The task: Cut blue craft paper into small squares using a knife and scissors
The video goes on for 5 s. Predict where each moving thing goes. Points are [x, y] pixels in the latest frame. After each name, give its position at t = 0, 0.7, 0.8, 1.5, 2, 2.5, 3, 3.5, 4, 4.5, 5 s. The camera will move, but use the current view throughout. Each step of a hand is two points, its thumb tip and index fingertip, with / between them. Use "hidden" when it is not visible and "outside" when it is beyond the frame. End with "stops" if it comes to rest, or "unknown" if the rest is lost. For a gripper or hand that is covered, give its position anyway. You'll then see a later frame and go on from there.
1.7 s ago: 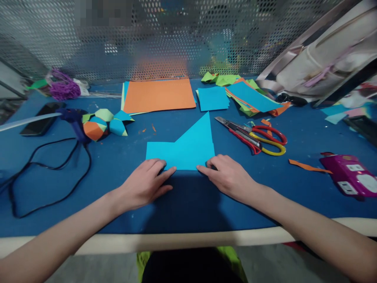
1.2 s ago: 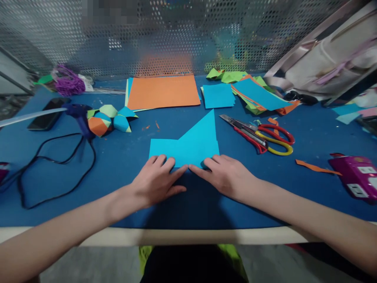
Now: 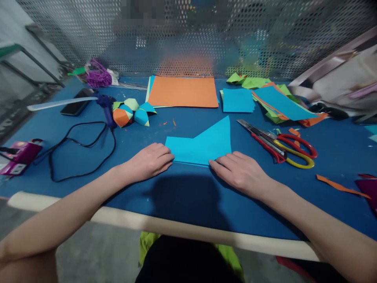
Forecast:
folded blue craft paper sheet: [201, 148] [205, 134] [211, 128] [207, 141] [215, 135] [218, 150] [213, 156] [204, 157] [202, 150] [203, 147] [195, 144]
left hand: [172, 163]/[173, 160] [160, 134]/[165, 134] [159, 132]/[163, 131] [170, 158]/[171, 155] [173, 158]/[180, 140] [177, 166]/[190, 145] [165, 159]/[184, 141] [154, 142]/[161, 126] [166, 137]/[166, 130] [163, 139]/[159, 126] [184, 178]/[191, 169]
right hand: [217, 166]/[211, 163] [238, 151]/[250, 116] [245, 140]/[279, 84] [219, 125]/[214, 114] [239, 115]/[236, 102] [236, 134]/[233, 122] [233, 143]/[231, 132] [237, 148]/[232, 137] [231, 152]/[228, 139] [231, 148]/[231, 133] [219, 163]/[211, 147]

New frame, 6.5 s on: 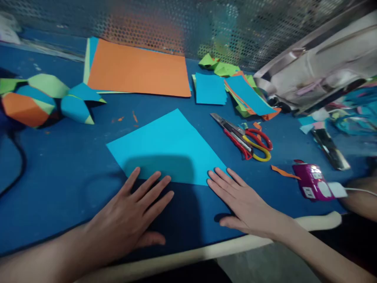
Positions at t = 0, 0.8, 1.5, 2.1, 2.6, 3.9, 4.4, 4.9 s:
folded blue craft paper sheet: [170, 153] [176, 157] [181, 158] [197, 134] [201, 142] [179, 165] [174, 162] [174, 161]
left hand: [170, 239]/[173, 195] [162, 210]/[163, 192] [148, 193]/[155, 181] [138, 138]/[128, 126] [92, 180]/[101, 170] [135, 170]/[108, 182] [129, 176]/[123, 166] [129, 172]/[123, 159]
right hand: [215, 223]/[207, 181] [193, 136]/[188, 120] [193, 135]/[189, 117] [221, 112]/[210, 93] unknown

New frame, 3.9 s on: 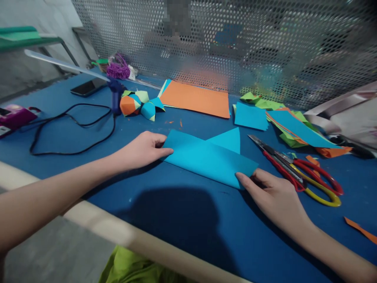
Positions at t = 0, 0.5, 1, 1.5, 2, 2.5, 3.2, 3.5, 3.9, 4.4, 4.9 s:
folded blue craft paper sheet: [212, 157] [208, 156] [206, 156] [204, 155] [204, 155] [208, 157] stops
left hand: [175, 150]/[155, 151] [168, 154]/[165, 148] [170, 151]/[166, 144] [168, 151]/[167, 142] [168, 153]/[170, 142] [168, 155]/[169, 140] [167, 157]/[170, 142] [166, 157]/[170, 142] [166, 155]/[171, 154] [166, 159]/[176, 166] [170, 167]/[184, 164]
right hand: [238, 174]/[260, 192] [234, 171]/[250, 186] [236, 171]/[247, 182] [236, 172]/[237, 176] stops

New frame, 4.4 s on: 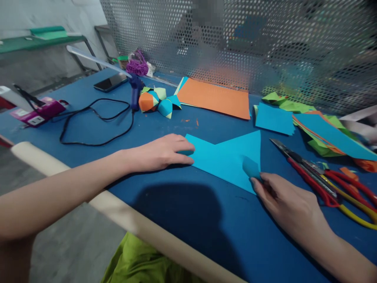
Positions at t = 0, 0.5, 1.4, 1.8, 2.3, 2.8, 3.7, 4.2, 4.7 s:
folded blue craft paper sheet: [225, 158] [225, 159] [224, 158] [224, 157] [226, 159] [226, 158] [228, 155] [225, 157] [234, 161]
red and black utility knife: [305, 172] [305, 172] [305, 172] [305, 172] [305, 172] [305, 172] [305, 172] [305, 172] [308, 165]
left hand: [183, 157]/[192, 165] [186, 165]/[199, 164] [209, 200]/[227, 176] [209, 200]/[226, 176] [207, 201]/[226, 177] [205, 202]/[222, 174] [204, 215]/[214, 172] [168, 193]/[181, 160] [211, 157]/[210, 145]
right hand: [253, 183]/[256, 183] [254, 181]/[256, 183] [259, 177]/[254, 173] [258, 177]/[256, 171] [264, 182]/[260, 165] [228, 244]/[225, 185] [238, 230]/[234, 180] [258, 258]/[267, 201] [310, 181]/[310, 165]

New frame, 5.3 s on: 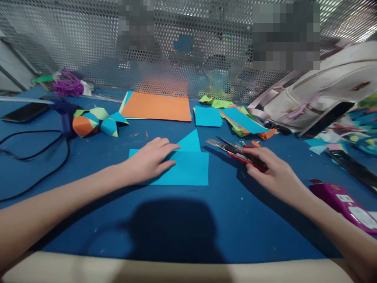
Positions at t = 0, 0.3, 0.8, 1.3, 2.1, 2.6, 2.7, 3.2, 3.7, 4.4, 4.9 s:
red and black utility knife: [237, 155] [233, 172] [237, 187] [237, 190] [236, 194] [236, 199] [234, 199] [231, 198] [231, 197] [223, 197] [221, 199]
left hand: [175, 163]/[180, 149] [174, 158]/[178, 151] [177, 174]/[188, 173] [176, 178]/[188, 176] [177, 178]/[188, 175] [177, 179]/[188, 175] stops
right hand: [247, 164]/[240, 152] [245, 178]/[236, 169] [252, 193]/[239, 184] [250, 196]/[237, 186] [250, 201]/[236, 190] [247, 209]/[234, 194] [247, 209]/[234, 194] [243, 208]/[231, 194] [241, 205]/[229, 191] [235, 205]/[224, 192] [231, 207]/[220, 194]

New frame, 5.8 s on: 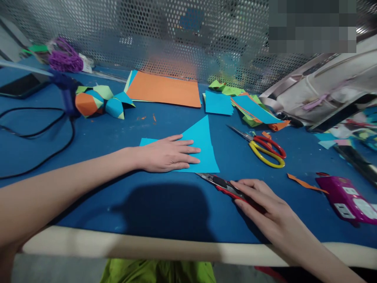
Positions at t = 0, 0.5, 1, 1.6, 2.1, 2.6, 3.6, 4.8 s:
red and black utility knife: [227, 188] [218, 186] [210, 186] [204, 185] [204, 185] [200, 184] [184, 184] [162, 182]
left hand: [187, 167]/[197, 164] [187, 167]/[197, 164] [188, 167]/[198, 164] [188, 167]/[198, 164] [174, 159]/[183, 161] [167, 161]/[182, 159] [167, 162]/[182, 160] unknown
right hand: [237, 197]/[224, 184] [231, 198]/[218, 184] [224, 197]/[212, 183] [216, 196]/[205, 182] [215, 197]/[205, 182] [211, 196]/[201, 181] [194, 194]/[184, 181] [171, 194]/[162, 181]

